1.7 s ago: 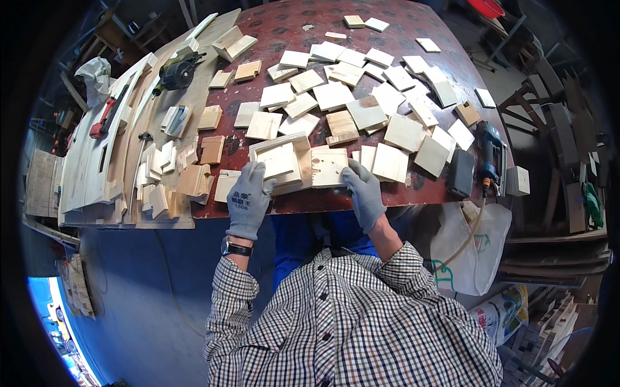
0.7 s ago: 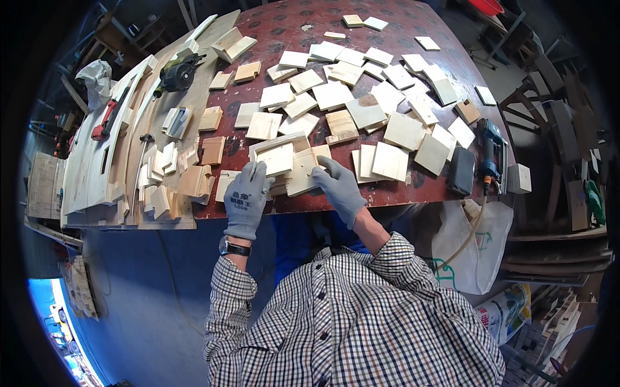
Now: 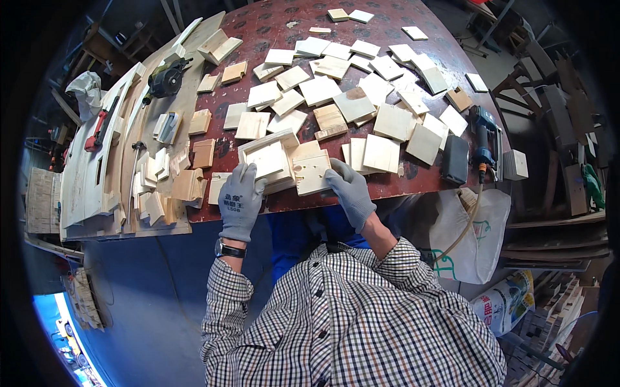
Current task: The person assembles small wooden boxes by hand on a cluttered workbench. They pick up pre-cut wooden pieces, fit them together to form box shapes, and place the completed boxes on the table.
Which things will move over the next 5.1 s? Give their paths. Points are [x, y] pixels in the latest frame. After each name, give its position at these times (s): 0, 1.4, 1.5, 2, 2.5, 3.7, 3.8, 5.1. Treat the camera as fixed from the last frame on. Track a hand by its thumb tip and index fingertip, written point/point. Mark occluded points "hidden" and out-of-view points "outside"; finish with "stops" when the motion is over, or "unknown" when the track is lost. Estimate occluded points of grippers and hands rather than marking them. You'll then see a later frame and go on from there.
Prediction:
right hand: [328, 171]/[325, 162] [278, 184]/[292, 144] [277, 181]/[292, 141] [281, 187]/[292, 140] [273, 182]/[290, 148] [292, 187]/[299, 147] [293, 187]/[301, 147] [293, 168]/[288, 151]

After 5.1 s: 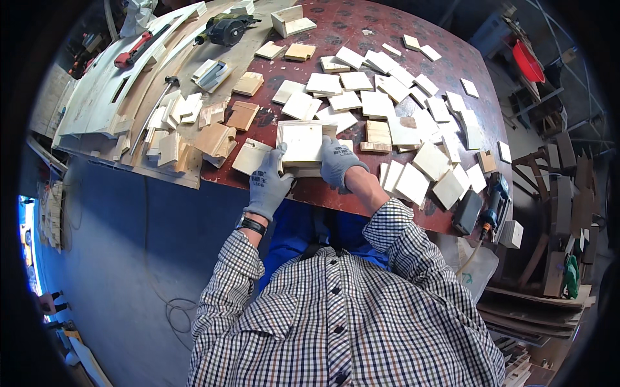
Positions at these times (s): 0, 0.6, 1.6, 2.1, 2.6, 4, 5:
pale wooden square: [302, 142] [293, 143] [277, 147] [278, 145] [283, 145] [293, 141] [300, 144]
left hand: [292, 172]/[282, 149] [297, 167]/[285, 133] [274, 174]/[273, 134] [277, 170]/[272, 133] [277, 172]/[273, 134] [294, 164]/[281, 134] [293, 163]/[284, 141]
right hand: [325, 165]/[325, 148] [326, 169]/[323, 138] [308, 168]/[311, 149] [311, 166]/[310, 147] [318, 168]/[315, 147] [308, 165]/[316, 142] [377, 183]/[378, 170]

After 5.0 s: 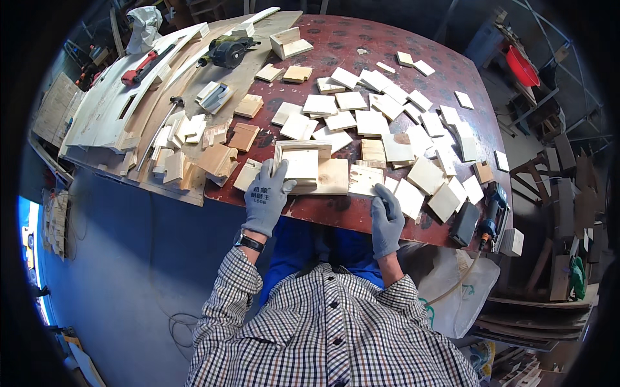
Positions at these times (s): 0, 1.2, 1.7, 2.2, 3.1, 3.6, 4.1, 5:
pale wooden square: [299, 164] [297, 167] [301, 178] stops
cream wooden square: [409, 198] [409, 198] [423, 195] [421, 198] [415, 189] [408, 198] [410, 204] [406, 177]
beige wooden square: [425, 175] [425, 175] [425, 175] [425, 175] [425, 175] [425, 175] [425, 175] [429, 160]
left hand: [292, 182]/[283, 161] [292, 183]/[278, 161] [289, 192]/[279, 169] [292, 190]/[282, 168] [268, 183]/[248, 167] [258, 186]/[253, 185] [264, 189]/[261, 190] [265, 191]/[261, 186]
right hand: [373, 201]/[374, 188] [354, 209]/[363, 189] [387, 205]/[394, 197] [395, 224]/[402, 211] [396, 202]/[425, 191] [388, 207]/[412, 191] [397, 221]/[424, 201] [405, 168]/[425, 169]

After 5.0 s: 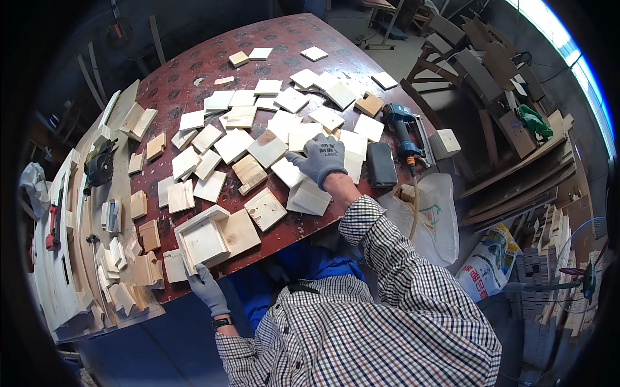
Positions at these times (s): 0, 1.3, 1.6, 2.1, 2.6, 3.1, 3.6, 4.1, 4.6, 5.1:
smooth whitish wooden square: hidden hidden [347, 99] [345, 96] [326, 68] [271, 145] [210, 234] [202, 238] [201, 239] hidden
beige wooden square: [304, 136] [314, 146] stops
left hand: [196, 265]/[193, 262] [199, 271]/[194, 265] [204, 284]/[202, 280] [208, 279]/[197, 272] [205, 273]/[200, 267] [207, 261]/[193, 253] [208, 257]/[193, 247] [208, 257]/[192, 247] [210, 257]/[189, 249] [218, 260]/[197, 237]
right hand: [289, 160]/[309, 145] [324, 111]/[330, 99] [328, 96]/[347, 76] [325, 95]/[336, 79] [345, 57]/[309, 64] [275, 181]/[263, 131] [221, 252]/[198, 217] [214, 255]/[197, 224] [212, 256]/[193, 225] [227, 257]/[230, 229]

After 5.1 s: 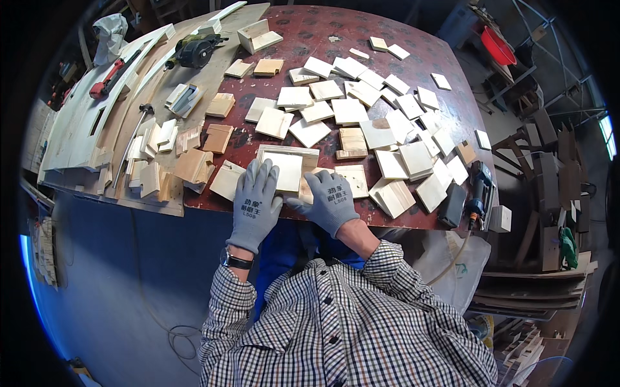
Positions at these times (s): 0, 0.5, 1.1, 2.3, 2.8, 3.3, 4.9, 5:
smooth whitish wooden square: hidden hidden [358, 162] [414, 182] stops
left hand: [276, 199]/[274, 166] [278, 194]/[266, 163] [274, 202]/[274, 168] [271, 193]/[259, 165] [270, 193]/[262, 166] [270, 193]/[259, 166] [276, 199]/[259, 173] [276, 199]/[258, 173]
right hand: [291, 201]/[308, 179] [286, 189]/[303, 169] [362, 182]/[367, 167] [375, 213]/[397, 191] [432, 210]/[460, 208] [418, 165]/[428, 164] [426, 134]/[426, 127] [424, 135]/[423, 128]

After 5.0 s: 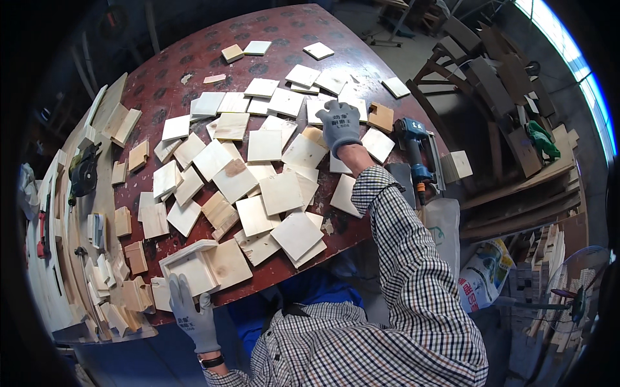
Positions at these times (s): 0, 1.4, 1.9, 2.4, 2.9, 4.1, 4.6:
pale wooden square: [264, 146] [264, 146] [264, 146] [279, 126] [279, 170] [307, 152] [307, 152]
right hand: [322, 126]/[317, 119] [324, 138]/[330, 133] [282, 139]/[291, 118] [291, 133]/[291, 117] [294, 179]/[295, 164] [314, 252]/[292, 239] [273, 258]/[282, 223]

